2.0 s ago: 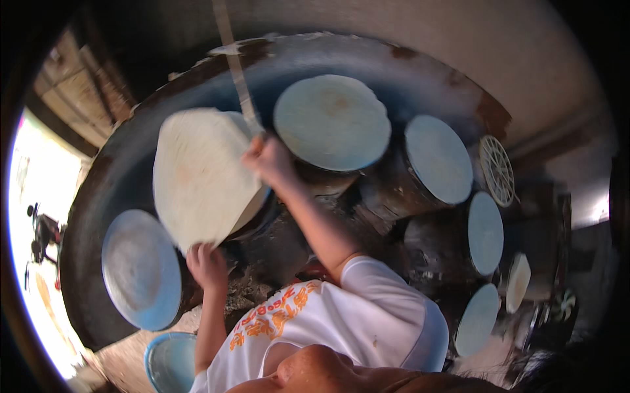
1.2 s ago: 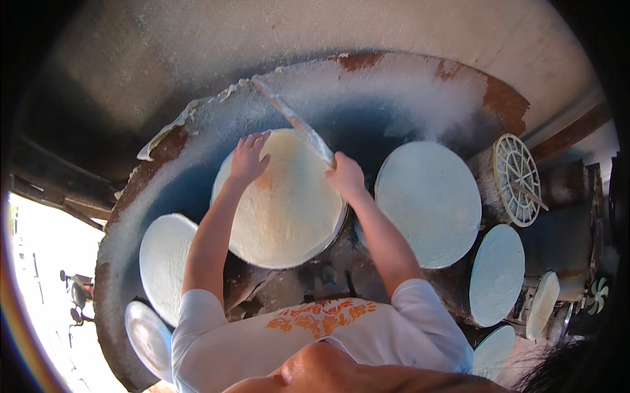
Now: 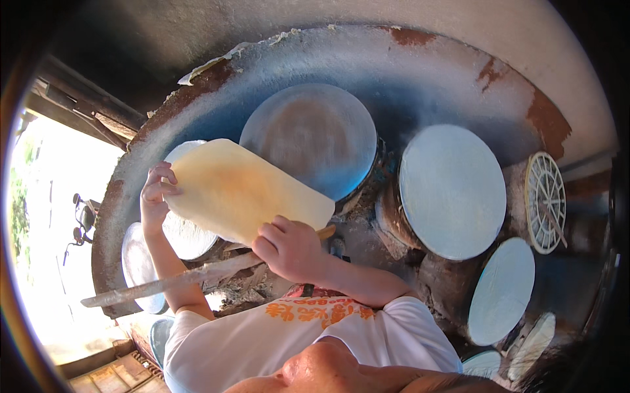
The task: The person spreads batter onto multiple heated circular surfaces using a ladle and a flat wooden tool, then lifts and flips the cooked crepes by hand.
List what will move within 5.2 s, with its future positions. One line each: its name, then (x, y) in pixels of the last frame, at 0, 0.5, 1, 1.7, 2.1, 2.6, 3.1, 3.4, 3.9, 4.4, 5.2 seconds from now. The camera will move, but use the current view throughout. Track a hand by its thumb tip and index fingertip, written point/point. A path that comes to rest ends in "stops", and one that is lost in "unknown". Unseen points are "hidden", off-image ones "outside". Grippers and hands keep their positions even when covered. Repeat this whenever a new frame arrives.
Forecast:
long flat wooden spatula: (207, 272) (199, 329) (501, 314) outside (531, 377) (466, 352) (340, 285) (322, 249) (326, 255) (350, 277) (179, 345)
large crepe with golden patch: (244, 192) (234, 260) (396, 362) (552, 358) (536, 353) (534, 348) stops
metal ladle: hidden hidden hidden hidden hidden hidden (190, 333) (190, 333) (185, 322) (193, 324) (189, 355)
left hand: (183, 203)/(177, 195) (161, 259)/(153, 255) (411, 361)/(429, 361) (542, 355)/(543, 355) (525, 343)/(529, 345) (404, 356)/(416, 343) (287, 344)/(280, 328) (222, 340)/(214, 333) (186, 325)/(184, 323) (187, 323)/(191, 321) (199, 362)/(195, 356)
right hand: (266, 251)/(267, 248) (270, 300)/(271, 301) (434, 359)/(444, 354) (524, 384)/(527, 382) (509, 376)/(511, 373) (468, 380)/(459, 375) (317, 251)/(321, 256) (308, 224)/(313, 235) (313, 221)/(316, 233) (341, 250)/(342, 257) (205, 351)/(199, 346)

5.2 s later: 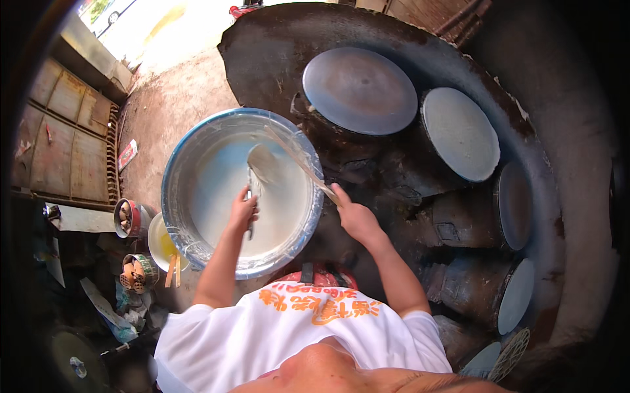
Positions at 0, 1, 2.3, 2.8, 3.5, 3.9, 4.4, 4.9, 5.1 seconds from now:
long flat wooden spatula: (307, 169) (321, 183) (503, 222) (504, 250) (519, 236) (525, 223) (525, 206) (525, 205) (519, 200)
metal ladle: (253, 181) (263, 133) (548, 202) (534, 229) (529, 196) (527, 183) (525, 181) (529, 182) (530, 176)
left hand: (258, 200)/(252, 188) (261, 157)/(263, 184) (542, 203)/(543, 207) (530, 230)/(531, 229) (525, 204)/(527, 198) (523, 181)/(526, 184) (517, 184)/(520, 190) (520, 191)/(519, 201) (520, 190)/(524, 194)
right hand: (342, 211)/(337, 199) (341, 205)/(326, 189) (476, 255)/(486, 250) (492, 253)/(496, 254) (504, 244)/(513, 241) (508, 238)/(515, 232) (511, 226)/(515, 219) stops

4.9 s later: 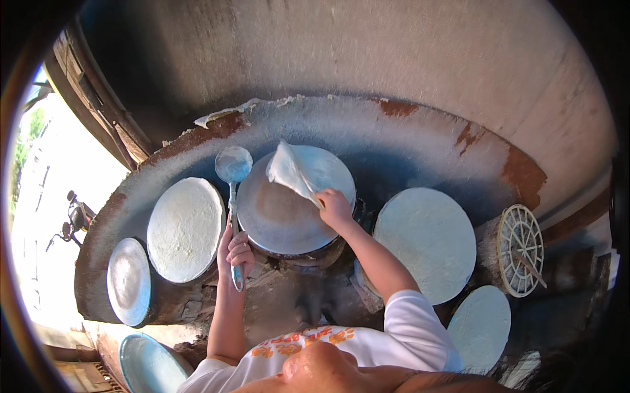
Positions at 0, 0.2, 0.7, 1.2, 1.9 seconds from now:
long flat wooden spatula: (304, 178) (285, 191) (289, 201) (312, 190) (323, 199)
metal ladle: (233, 195) (222, 193) (205, 205) (213, 213) (257, 245)
left hand: (226, 226)/(228, 242) (218, 231)/(222, 230) (217, 243)/(210, 226) (230, 251)/(216, 235) (266, 288)/(254, 267)
right hand: (326, 207)/(319, 198) (317, 218)/(308, 210) (336, 210)/(325, 202) (349, 198)/(335, 190) (360, 214)/(348, 206)

